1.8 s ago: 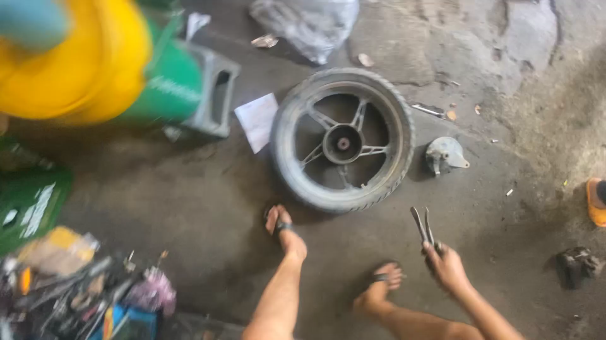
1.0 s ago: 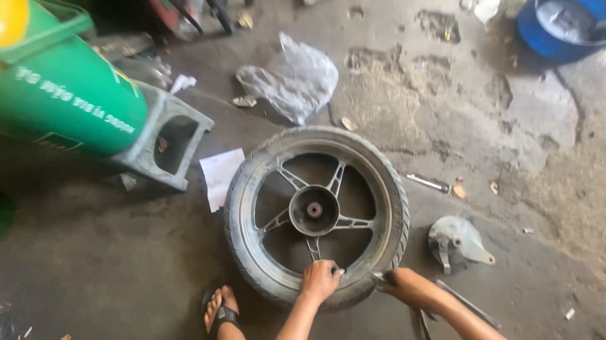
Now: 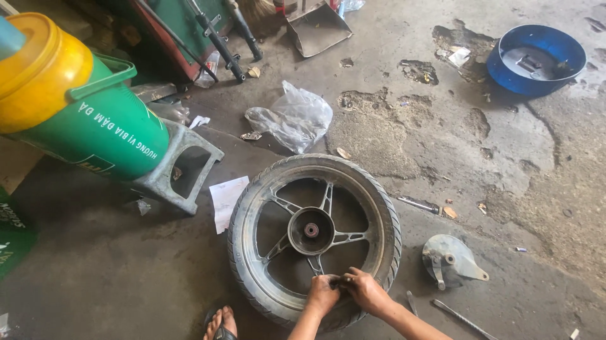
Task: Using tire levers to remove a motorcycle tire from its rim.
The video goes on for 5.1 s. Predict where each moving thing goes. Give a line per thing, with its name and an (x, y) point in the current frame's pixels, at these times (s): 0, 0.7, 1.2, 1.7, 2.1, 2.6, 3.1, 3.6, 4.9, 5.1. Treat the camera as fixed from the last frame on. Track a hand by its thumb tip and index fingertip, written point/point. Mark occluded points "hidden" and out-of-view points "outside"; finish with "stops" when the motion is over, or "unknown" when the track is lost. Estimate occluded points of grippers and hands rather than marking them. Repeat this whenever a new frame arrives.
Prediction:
small steel wrench: (345, 280) hidden hidden (361, 272) (361, 273) (351, 286) (340, 300) (355, 275) (362, 262) (357, 277)
left hand: (340, 285)/(342, 278) (341, 288)/(342, 280) (341, 286)/(342, 284) (340, 284)/(344, 280) (339, 285)/(342, 281) (339, 282)/(340, 281) (338, 280)/(339, 280) (338, 280)/(340, 276) (339, 271)/(342, 263) (337, 276)/(344, 271)
right hand: (347, 286)/(343, 281) (351, 285)/(348, 278) (352, 273)/(351, 279) (365, 264)/(364, 269) (359, 268)/(356, 269) (355, 282)/(354, 282) (344, 292)/(342, 284) (351, 274)/(354, 266) (370, 260)/(363, 259) (355, 279)/(352, 275)

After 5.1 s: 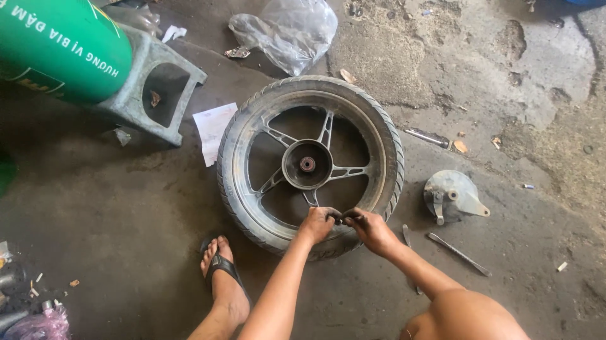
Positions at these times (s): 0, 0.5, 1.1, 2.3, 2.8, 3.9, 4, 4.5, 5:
small steel wrench: (352, 218) (362, 215) (333, 249) (335, 246) (347, 234) (333, 249) (338, 242) (356, 217) (364, 206)
right hand: (350, 220)/(347, 216) (370, 208)/(361, 213) (344, 241)/(343, 235) (342, 250)/(337, 242) (352, 229)/(350, 226) (344, 247)/(340, 241) (356, 221)/(354, 220) (363, 207)/(357, 213) (360, 204)/(363, 200)

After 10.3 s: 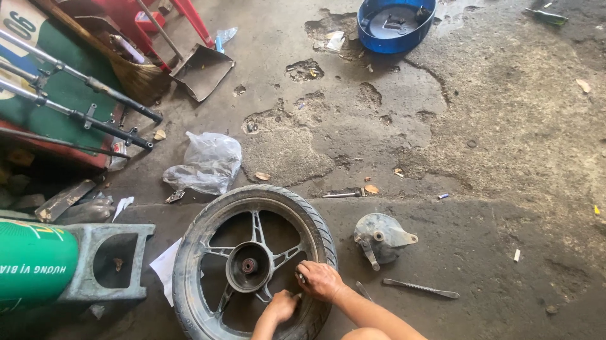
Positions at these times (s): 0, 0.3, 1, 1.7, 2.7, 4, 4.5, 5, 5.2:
small steel wrench: (302, 278) (302, 276) (302, 277) (304, 278) hidden (275, 280) stops
left hand: (300, 297)/(296, 299) (301, 293)/(294, 297) (302, 293)/(297, 296) (302, 293)/(293, 295) (358, 338)/(351, 333) (280, 305)/(279, 302) (279, 307)/(279, 307) (286, 307)/(282, 309) (289, 306)/(287, 309)
right hand: (298, 278)/(301, 271) (299, 278)/(300, 268) (298, 277)/(301, 271) (298, 277)/(302, 271) (324, 240)/(304, 254) (269, 282)/(269, 272) (265, 285)/(266, 280) (271, 285)/(272, 278) (279, 292)/(278, 282)

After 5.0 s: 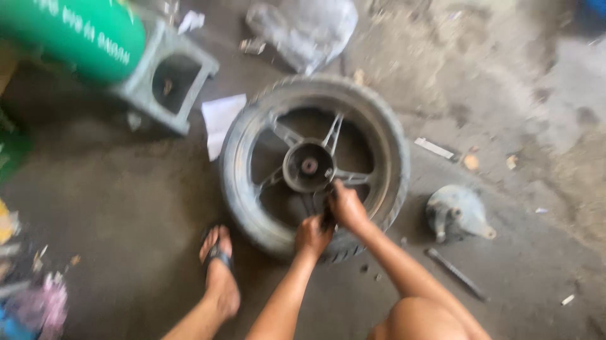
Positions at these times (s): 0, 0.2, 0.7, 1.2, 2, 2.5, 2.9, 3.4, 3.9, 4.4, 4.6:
left hand: (331, 221)/(326, 220) (332, 222)/(327, 222) (326, 219)/(327, 213) (326, 214)/(322, 204) stops
right hand: (328, 195)/(332, 190) (328, 204)/(332, 196) (334, 216)/(338, 212) stops

